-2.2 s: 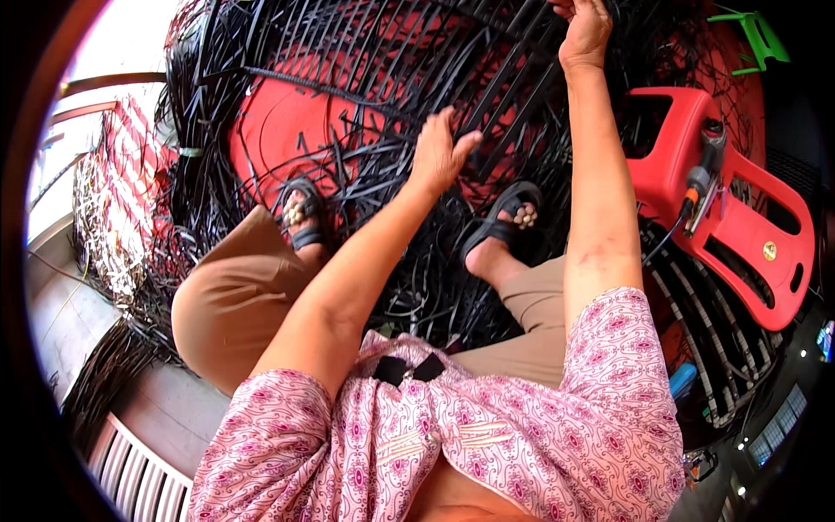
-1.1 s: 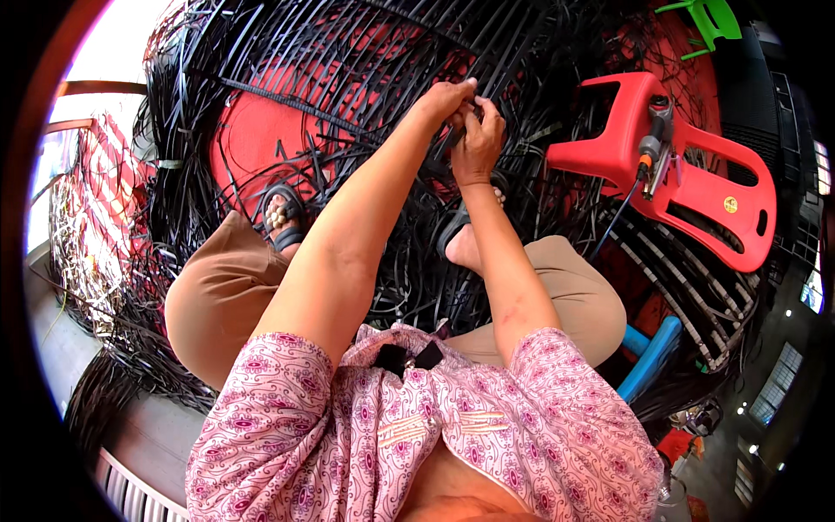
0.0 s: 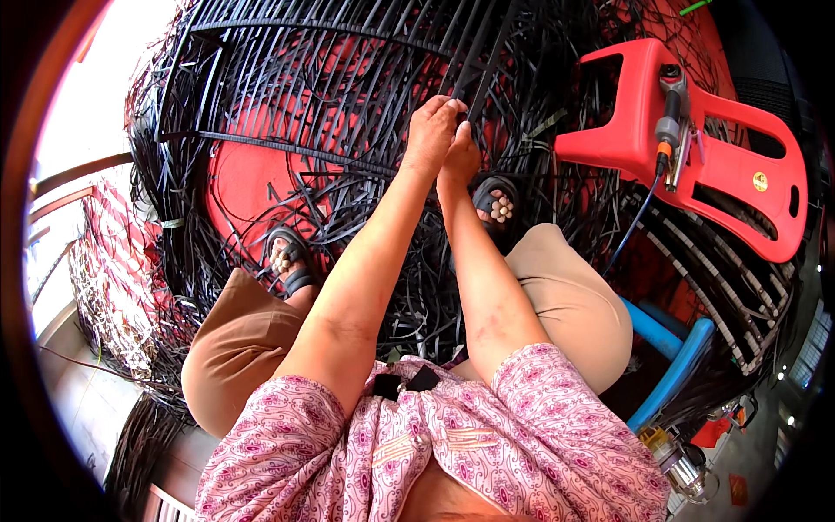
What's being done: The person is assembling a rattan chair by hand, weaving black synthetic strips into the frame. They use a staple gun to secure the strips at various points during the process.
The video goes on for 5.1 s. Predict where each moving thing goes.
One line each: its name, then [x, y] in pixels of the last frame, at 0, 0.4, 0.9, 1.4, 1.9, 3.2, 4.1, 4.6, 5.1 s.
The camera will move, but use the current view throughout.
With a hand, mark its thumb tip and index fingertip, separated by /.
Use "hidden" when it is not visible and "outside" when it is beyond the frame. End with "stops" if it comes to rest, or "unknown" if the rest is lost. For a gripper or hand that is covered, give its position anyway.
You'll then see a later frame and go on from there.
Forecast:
black synthetic rattan strip: [466, 65] [462, 68] [435, 106] [433, 122] [447, 123] [452, 109] [450, 115] [446, 120] [447, 122]
left hand: [455, 101]/[463, 107] [451, 107]/[459, 114] [427, 135]/[439, 140] [421, 162]/[429, 170] [433, 168]/[438, 179] [431, 184]/[432, 190] [429, 192]/[427, 197] stops
right hand: [468, 122]/[447, 139] [467, 122]/[449, 139] [466, 117]/[443, 134] [466, 115]/[442, 134] [463, 115]/[452, 126] [427, 159]/[432, 159] [429, 167]/[440, 168] [426, 171]/[437, 175] [427, 173]/[437, 177]

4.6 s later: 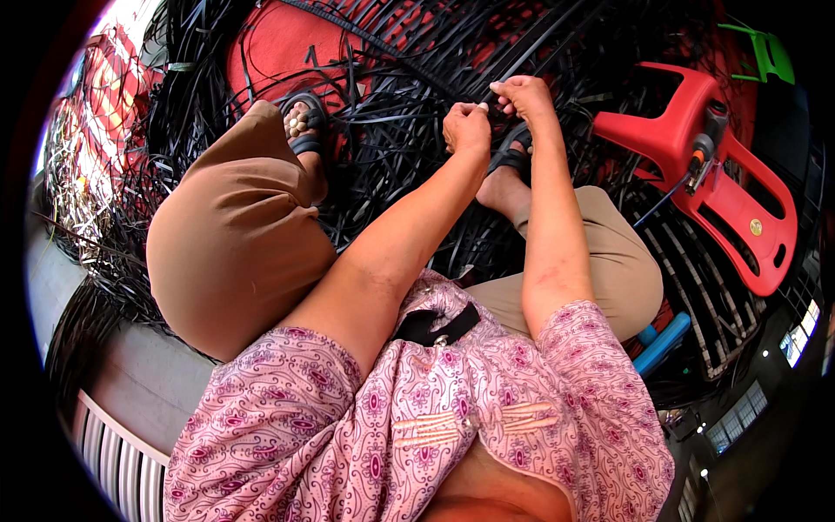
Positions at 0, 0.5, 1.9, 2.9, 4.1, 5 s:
black synthetic rattan strip: [530, 50] [529, 52] [545, 47] [553, 48] [558, 46] [536, 65]
left hand: [482, 108]/[476, 113] [482, 107]/[476, 113] [500, 96]/[482, 111] [516, 98]/[529, 89] [529, 75]/[538, 88] [500, 101]/[511, 104]
right hand: [491, 84]/[499, 92] [488, 88]/[495, 96] [493, 86]/[497, 98] [515, 79]/[508, 82] [553, 57]/[541, 64] [552, 61]/[526, 67]

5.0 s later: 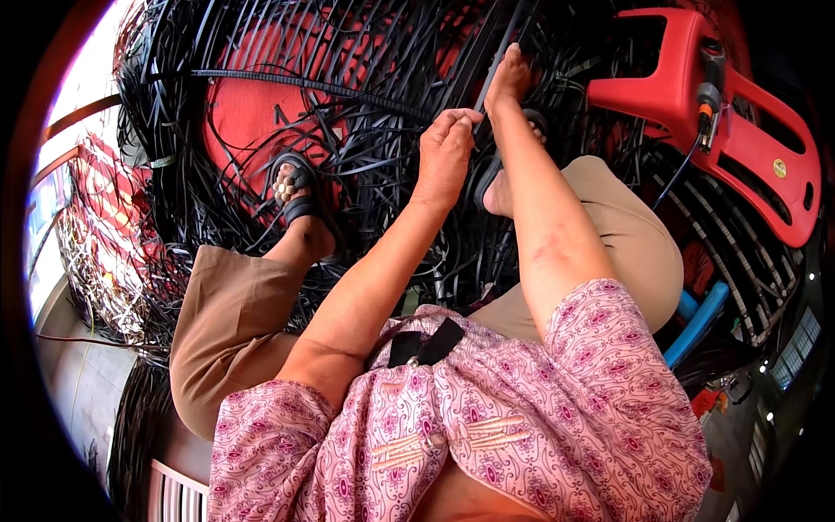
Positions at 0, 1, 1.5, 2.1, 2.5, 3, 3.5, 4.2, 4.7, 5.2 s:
black synthetic rattan strip: [498, 59] [488, 69] [478, 72] [475, 81] [470, 82] stops
left hand: [468, 117]/[481, 116] [456, 128]/[466, 130] [446, 132]/[455, 132] [425, 132]/[435, 132] [428, 142]/[446, 154] [442, 147]/[451, 149] [443, 144]/[448, 147] [448, 137]/[449, 137] [449, 135]/[450, 134] [445, 135]/[446, 142]
right hand: [517, 45]/[494, 58] [513, 45]/[494, 57] [506, 59]/[520, 65] [448, 118]/[453, 128] [448, 111]/[454, 119] [451, 111]/[457, 119] [453, 112]/[460, 119] stops

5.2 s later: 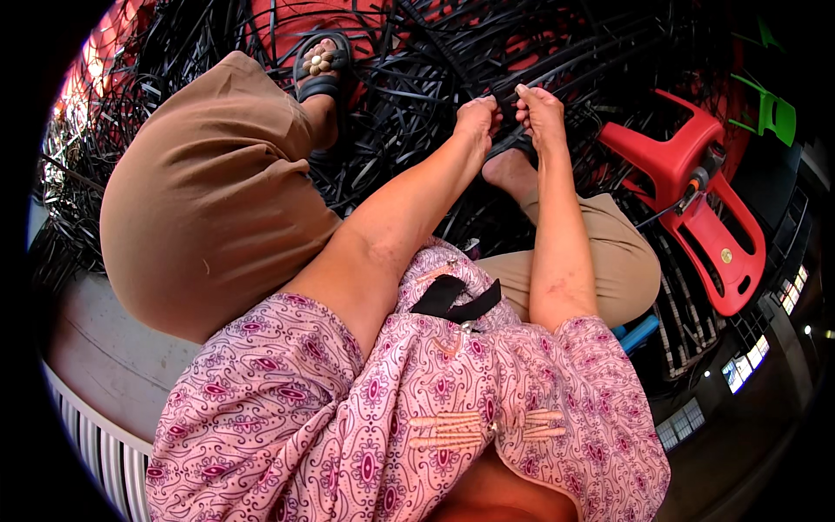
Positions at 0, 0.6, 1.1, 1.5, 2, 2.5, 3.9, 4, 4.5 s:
black metal chair frame with woven strips: [515, 26] [515, 26] [515, 26] [515, 26] [515, 26] [515, 26] [515, 26] [515, 26] outside
left hand: [495, 97]/[494, 102] [491, 95]/[497, 98] [491, 93]/[494, 107] [495, 104]/[494, 107] [492, 103]/[489, 104] [495, 101]/[493, 103] [492, 101]/[490, 108] [492, 103]/[491, 109] [470, 93]/[471, 99]
right hand: [519, 85]/[521, 96] [517, 86]/[520, 94] [519, 84]/[520, 94] [518, 84]/[520, 94] [521, 85]/[522, 94] [521, 83]/[522, 92] [496, 101]/[503, 77] stops

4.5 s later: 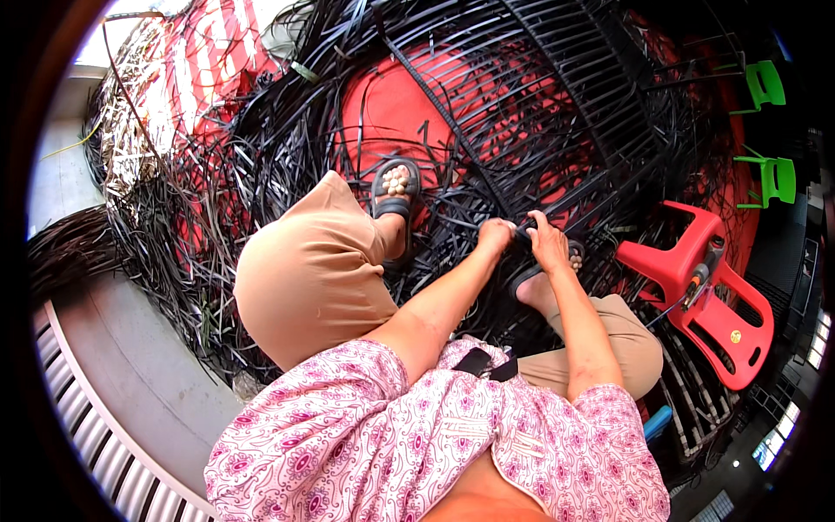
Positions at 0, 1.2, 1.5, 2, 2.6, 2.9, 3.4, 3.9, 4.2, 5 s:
black metal chair frame with woven strips: [555, 98] [578, 128] [608, 172] [602, 219] [605, 210] [623, 268] stops
black synthetic rattan strip: [555, 206] [668, 181] [584, 254] [556, 293] [548, 263] [546, 252] [539, 263] [536, 255] [531, 259] [541, 263]
left hand: [509, 221]/[510, 226] [603, 30]/[569, 18] [576, 108]/[558, 75] [569, 126]/[564, 102] [596, 121]/[567, 85] [537, 317]/[514, 287] [534, 289]/[533, 266] [532, 265]/[532, 245] [531, 265]/[524, 243] [539, 264]/[533, 248]
right hand: [531, 229]/[534, 212] [684, 173]/[668, 155] [593, 260]/[587, 235] [556, 299]/[551, 265] [549, 276]/[545, 253] [545, 265]/[540, 240] [546, 258]/[541, 237] [544, 253]/[536, 233] [537, 253]/[532, 231] [527, 277]/[536, 266]

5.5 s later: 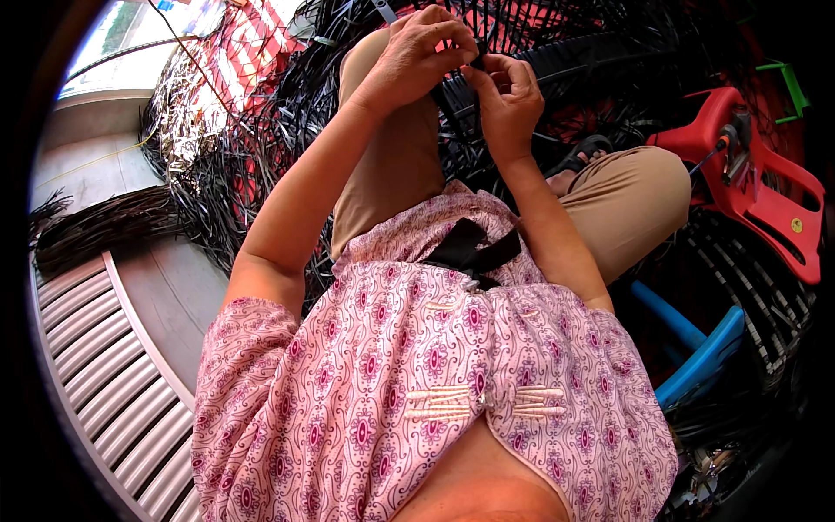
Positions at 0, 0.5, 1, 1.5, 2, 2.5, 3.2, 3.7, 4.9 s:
left hand: [469, 58]/[472, 50] [472, 58]/[467, 54] [471, 38]/[471, 29] [463, 46]/[463, 42] [471, 54]/[471, 48] [475, 43]/[484, 36] [476, 30]/[481, 23] [476, 37]/[481, 28] [450, 43]/[451, 31]
right hand: [468, 68]/[488, 63] [470, 74]/[470, 73] [483, 66]/[469, 74] [480, 86]/[468, 97] [482, 74]/[468, 83] [489, 71]/[475, 79] [482, 81]/[484, 77] [482, 84]/[499, 81] [487, 80]/[501, 85]

